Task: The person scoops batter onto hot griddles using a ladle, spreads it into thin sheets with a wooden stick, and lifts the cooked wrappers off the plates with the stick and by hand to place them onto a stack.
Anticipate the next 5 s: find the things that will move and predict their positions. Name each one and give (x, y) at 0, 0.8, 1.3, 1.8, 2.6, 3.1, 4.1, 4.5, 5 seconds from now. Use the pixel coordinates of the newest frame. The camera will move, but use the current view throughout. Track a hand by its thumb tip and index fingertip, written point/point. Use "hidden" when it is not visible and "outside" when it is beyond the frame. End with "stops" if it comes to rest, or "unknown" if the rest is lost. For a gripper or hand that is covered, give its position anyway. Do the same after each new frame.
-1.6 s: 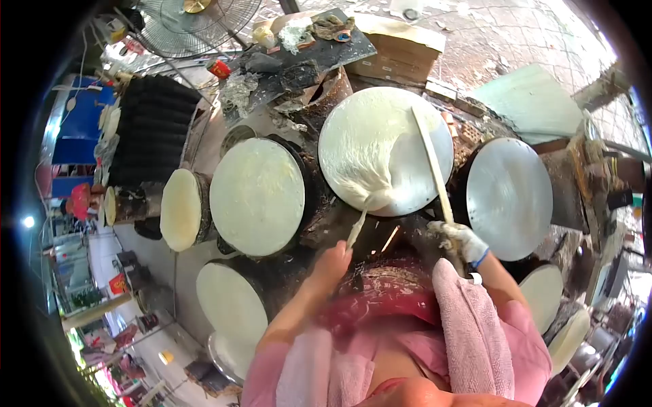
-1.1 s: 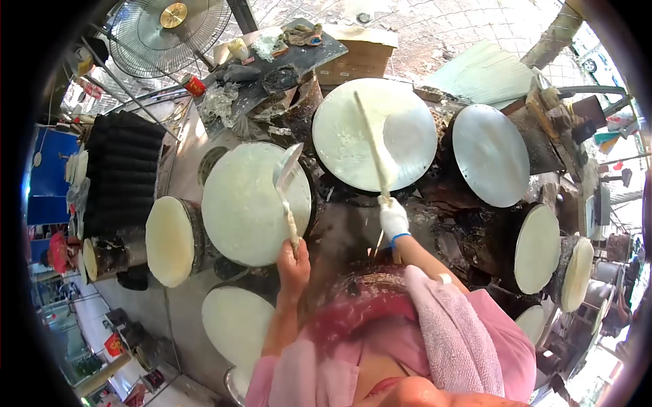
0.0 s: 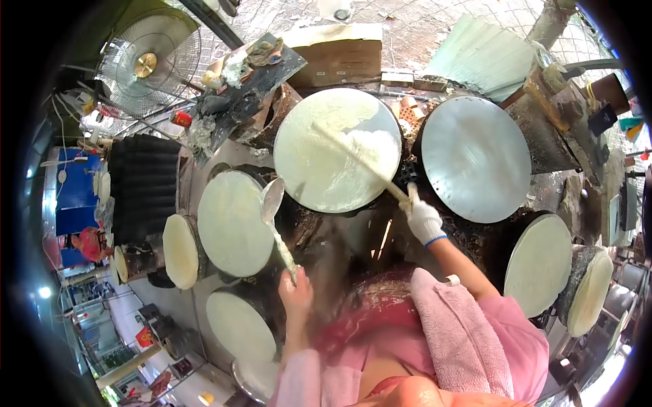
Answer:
metal ladle: (276, 232) (298, 189) (338, 144) (308, 171) (514, 154) (446, 90) (421, 152) (418, 167) (401, 174)
flat wooden stick: (365, 166) (394, 159) (377, 185) (355, 186) (525, 185) (513, 190) (513, 156) (508, 149) (498, 147)
left hand: (299, 267)/(302, 269) (313, 222)/(316, 229) (341, 159)/(340, 166) (299, 172)/(306, 179) (517, 162)/(513, 171) (451, 132)/(447, 135) (424, 193)/(422, 200) (424, 206)/(421, 212) (406, 203)/(400, 210)
right hand: (404, 204)/(412, 183) (415, 194)/(412, 186) (386, 228)/(385, 220) (365, 224)/(366, 217) (510, 232)/(523, 226) (505, 215)/(506, 211) (528, 191)/(525, 183) (529, 188)/(525, 179) (528, 179)/(521, 174)

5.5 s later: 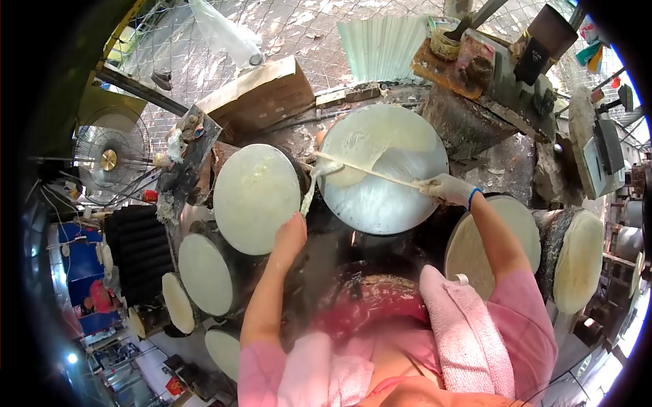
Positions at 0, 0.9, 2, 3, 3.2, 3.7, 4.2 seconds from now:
metal ladle: (311, 189) (260, 213) (364, 212) (359, 202) (360, 203) (353, 188) (346, 202)
flat wooden stick: (375, 174) (367, 191) (414, 215) (445, 219) (416, 212) (419, 210) (375, 233)
left hand: (304, 220)/(298, 223) (258, 250)/(258, 254) (356, 259)/(355, 257) (363, 227)/(361, 233) (366, 225)/(364, 231) (359, 204)/(357, 211) (352, 215)/(349, 219)
right hand: (424, 192)/(419, 190) (359, 238)/(363, 241) (422, 250)/(434, 239) (443, 248)/(442, 240) (429, 256)/(427, 247) (430, 251)/(433, 240) (374, 277)/(379, 266)

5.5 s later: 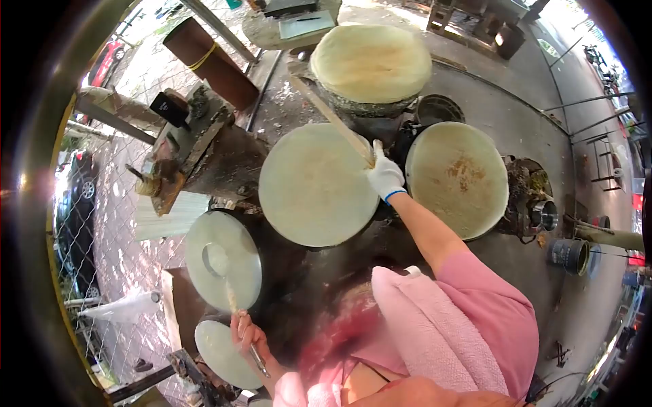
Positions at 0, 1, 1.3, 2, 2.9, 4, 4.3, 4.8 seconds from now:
metal ladle: (230, 297) (319, 228) (367, 220) (288, 267) (338, 391) (447, 406) (468, 397) outside
flat wooden stick: (336, 122) (525, 167) (524, 185) (506, 66) (328, 93) (424, 398) (456, 394) outside
thin round cooked wrapper: (318, 185) (459, 181) (462, 182) (466, 163) (370, 57) hidden hidden hidden
left hand: (229, 318)/(238, 314) (304, 253)/(322, 252) (352, 250)/(373, 248) (285, 292)/(298, 286) (350, 398)/(354, 390) (458, 402)/(461, 401) (473, 394)/(477, 388) outside
right hand: (369, 169)/(380, 142) (508, 195)/(513, 189) (510, 213)/(514, 207) (507, 130)/(509, 116) (364, 77)/(356, 73) (447, 385)/(431, 390) (468, 381)/(455, 383) (495, 381)/(483, 385)

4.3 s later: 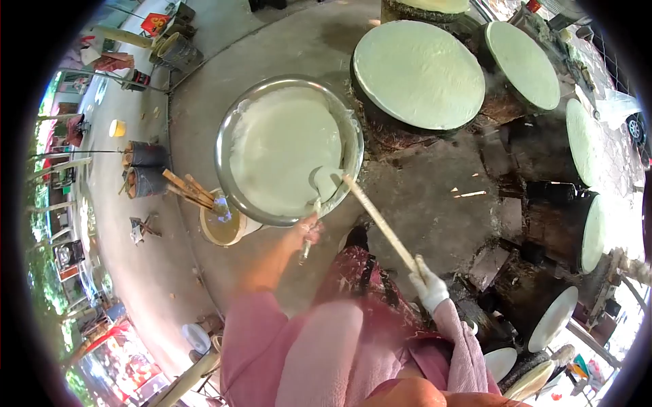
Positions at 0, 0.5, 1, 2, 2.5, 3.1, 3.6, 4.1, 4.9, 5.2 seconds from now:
metal ladle: (319, 201) (286, 272) (408, 193) (477, 406) (507, 388) (531, 371) (532, 366) (534, 364) (523, 362) (516, 356)
flat wooden stick: (382, 224) (371, 273) (504, 275) outside (473, 395) (475, 395) (481, 386) (475, 393) (479, 395) (481, 385)
left hand: (317, 213)/(320, 225) (267, 283)/(283, 292) (386, 245)/(389, 253) (474, 406)/(470, 403) (503, 383)/(507, 381) (527, 364)/(527, 361) (526, 363)/(526, 362) (527, 362)/(527, 361) (521, 356)/(525, 352) (521, 348)/(525, 344)
right hand: (413, 277)/(420, 257) (415, 333)/(419, 312) (466, 318)/(475, 309) (437, 402)/outside (465, 388)/(459, 389) (463, 392)/(461, 389) (462, 390)/(461, 386) (454, 401)/(455, 399) (455, 404)/(455, 401) (456, 400)/(457, 394)

